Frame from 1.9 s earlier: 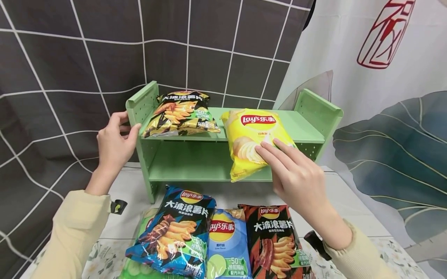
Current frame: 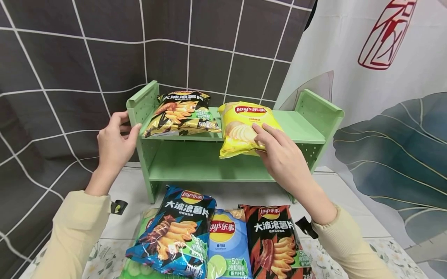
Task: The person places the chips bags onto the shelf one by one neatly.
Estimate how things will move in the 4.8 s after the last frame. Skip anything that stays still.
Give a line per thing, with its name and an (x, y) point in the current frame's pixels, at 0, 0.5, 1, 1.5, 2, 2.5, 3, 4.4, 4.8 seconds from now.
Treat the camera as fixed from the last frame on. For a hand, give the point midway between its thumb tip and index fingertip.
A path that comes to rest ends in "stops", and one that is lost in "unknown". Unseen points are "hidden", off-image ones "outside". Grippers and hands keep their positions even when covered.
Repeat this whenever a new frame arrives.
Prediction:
yellow Lay's chips bag: (249, 129) (250, 127) (248, 124) (247, 118) (244, 116) (241, 115) stops
right hand: (259, 143) (258, 144) (261, 136) (262, 129) (258, 129) (253, 128) (249, 129) (243, 132) (243, 132)

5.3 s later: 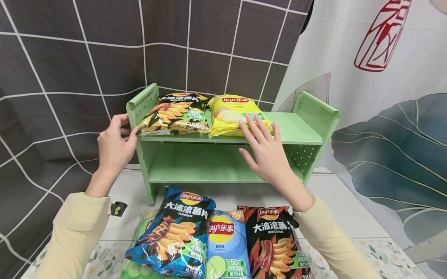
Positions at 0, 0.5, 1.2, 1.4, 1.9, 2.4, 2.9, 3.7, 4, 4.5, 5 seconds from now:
right hand: (242, 136) (246, 148) (228, 185) (221, 197) (201, 224) (184, 242) (178, 258) (184, 261) (183, 261) (187, 252) (187, 247)

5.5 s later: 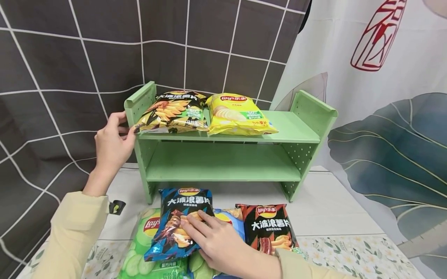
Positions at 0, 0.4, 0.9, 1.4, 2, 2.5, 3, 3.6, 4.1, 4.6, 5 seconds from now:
blue and black wavy chips bag: (182, 222) (184, 218) (188, 218) (195, 219) (208, 221) (224, 220) (242, 215) (261, 214) (283, 205) (301, 188) (311, 172)
right hand: (191, 236) (195, 227) (197, 227) (205, 228) (221, 233) (236, 243) (254, 254) (274, 251) (302, 240) (322, 225) (338, 209)

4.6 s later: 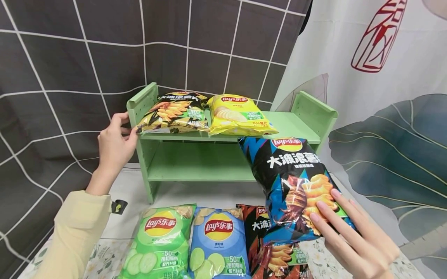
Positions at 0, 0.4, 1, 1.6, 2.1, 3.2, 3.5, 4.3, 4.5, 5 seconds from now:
blue and black wavy chips bag: (300, 188) (310, 172) (317, 148) (309, 124) (302, 114) (293, 112) stops
right hand: (320, 224) (337, 208) (342, 171) (336, 136) (326, 121) (316, 116) (316, 116) (317, 121) (315, 121) (310, 124)

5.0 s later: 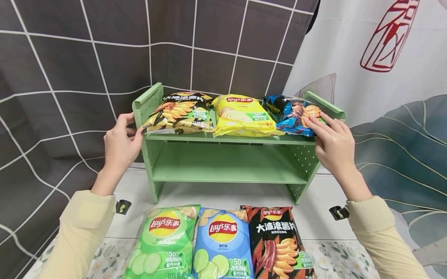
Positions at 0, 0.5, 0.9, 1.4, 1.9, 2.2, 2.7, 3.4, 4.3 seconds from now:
right hand: (318, 125) (315, 129) (313, 131) (312, 132) (316, 136) (317, 144) (318, 163) (306, 205) (291, 252)

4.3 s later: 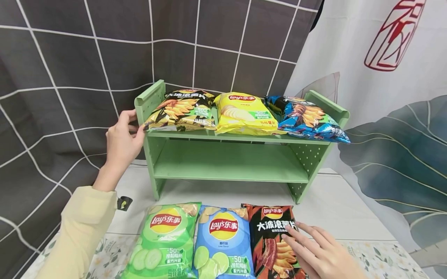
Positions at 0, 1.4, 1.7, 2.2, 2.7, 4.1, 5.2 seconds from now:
red and black wavy chips bag: (279, 243) (278, 243) (278, 243) (278, 239) (277, 233) (280, 212) (251, 189)
right hand: (291, 250) (273, 269) (273, 269) (275, 258) (279, 253) (296, 227) (268, 201)

